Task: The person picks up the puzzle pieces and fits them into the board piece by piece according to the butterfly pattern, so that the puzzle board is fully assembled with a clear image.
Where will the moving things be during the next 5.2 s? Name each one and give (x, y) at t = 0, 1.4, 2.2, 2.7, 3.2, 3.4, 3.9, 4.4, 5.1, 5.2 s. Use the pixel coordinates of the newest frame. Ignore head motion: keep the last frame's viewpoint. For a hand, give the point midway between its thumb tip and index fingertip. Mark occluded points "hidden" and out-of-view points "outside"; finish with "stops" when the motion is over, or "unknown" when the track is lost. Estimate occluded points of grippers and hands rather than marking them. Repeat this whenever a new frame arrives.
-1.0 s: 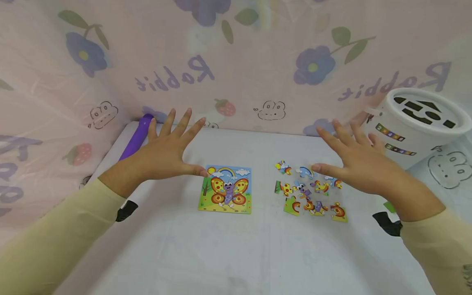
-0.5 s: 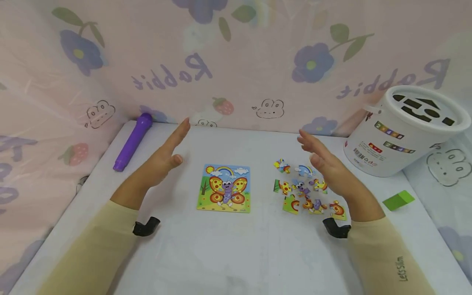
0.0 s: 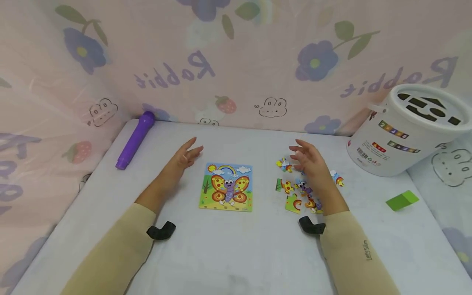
sun puzzle piece: (285, 166) (281, 163) (231, 174) (226, 173) (223, 171) (218, 170) stops
right hand: (299, 146) (283, 159) (238, 171) (233, 181) (225, 186) (220, 184) (215, 182) (242, 160) (323, 144) (331, 143)

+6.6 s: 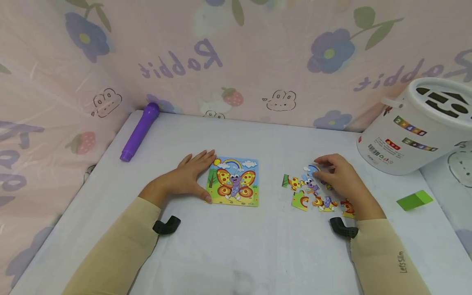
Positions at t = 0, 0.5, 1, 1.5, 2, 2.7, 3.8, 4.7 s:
rainbow puzzle piece: (313, 169) (312, 170) (281, 168) (241, 170) (233, 166) stops
right hand: (318, 168) (317, 169) (287, 165) (250, 168) (240, 162) (229, 181) (233, 163) (342, 147)

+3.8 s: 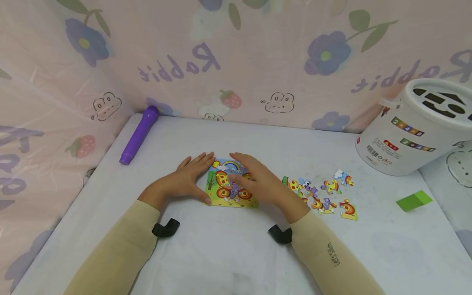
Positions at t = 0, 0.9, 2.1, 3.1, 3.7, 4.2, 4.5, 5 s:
cloud puzzle piece: (344, 178) hidden (342, 176) (326, 173) (282, 177) (252, 173) (249, 169) (248, 168)
right hand: (232, 165) (339, 148) (345, 176) (332, 168) (288, 173) (260, 170) (252, 166) (249, 171)

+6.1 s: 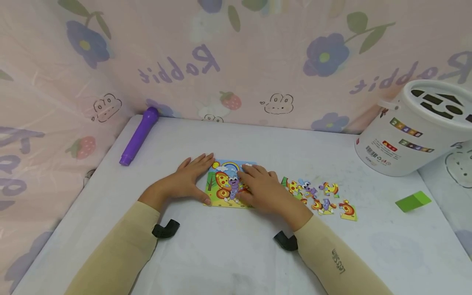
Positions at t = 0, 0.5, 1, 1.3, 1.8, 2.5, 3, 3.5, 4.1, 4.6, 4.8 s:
tree and wing puzzle piece: (291, 185) (291, 185) (291, 185) (291, 185) (289, 184) (286, 183) (271, 180) (247, 182) (219, 179) (215, 180) (215, 180)
right hand: (239, 184) (270, 157) (309, 156) (298, 168) (287, 184) (286, 180) (275, 180) (252, 183) (228, 180) (221, 188) (215, 196)

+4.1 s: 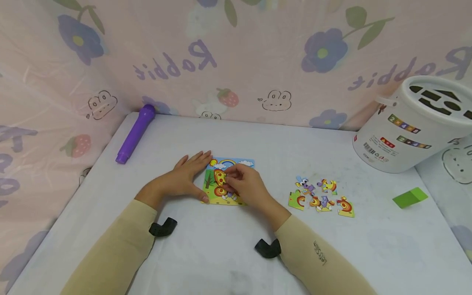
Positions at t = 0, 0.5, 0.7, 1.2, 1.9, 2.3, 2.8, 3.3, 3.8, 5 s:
butterfly face puzzle piece: (305, 184) (305, 184) (305, 184) (305, 184) (305, 184) (305, 184) (305, 184) (305, 184) (306, 184) (265, 188)
right hand: (226, 177) (219, 187) (213, 194) (211, 194) (219, 171) (260, 157) (311, 159) (326, 160) (307, 184) (272, 184)

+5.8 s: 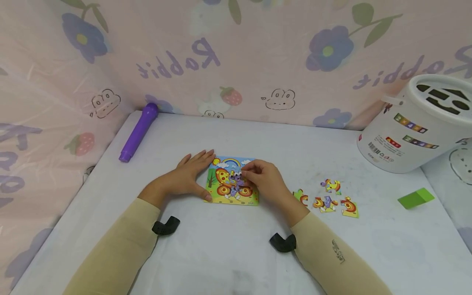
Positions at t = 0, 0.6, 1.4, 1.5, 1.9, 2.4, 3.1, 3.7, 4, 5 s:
yellow wing puzzle piece: (331, 185) (331, 185) (331, 185) (331, 185) (331, 185) (331, 185) (331, 185) (331, 185) (331, 185) (307, 175)
right hand: (244, 173) (239, 179) (229, 193) (228, 193) (226, 191) (259, 167) (349, 154) (345, 175) (339, 189) (317, 172)

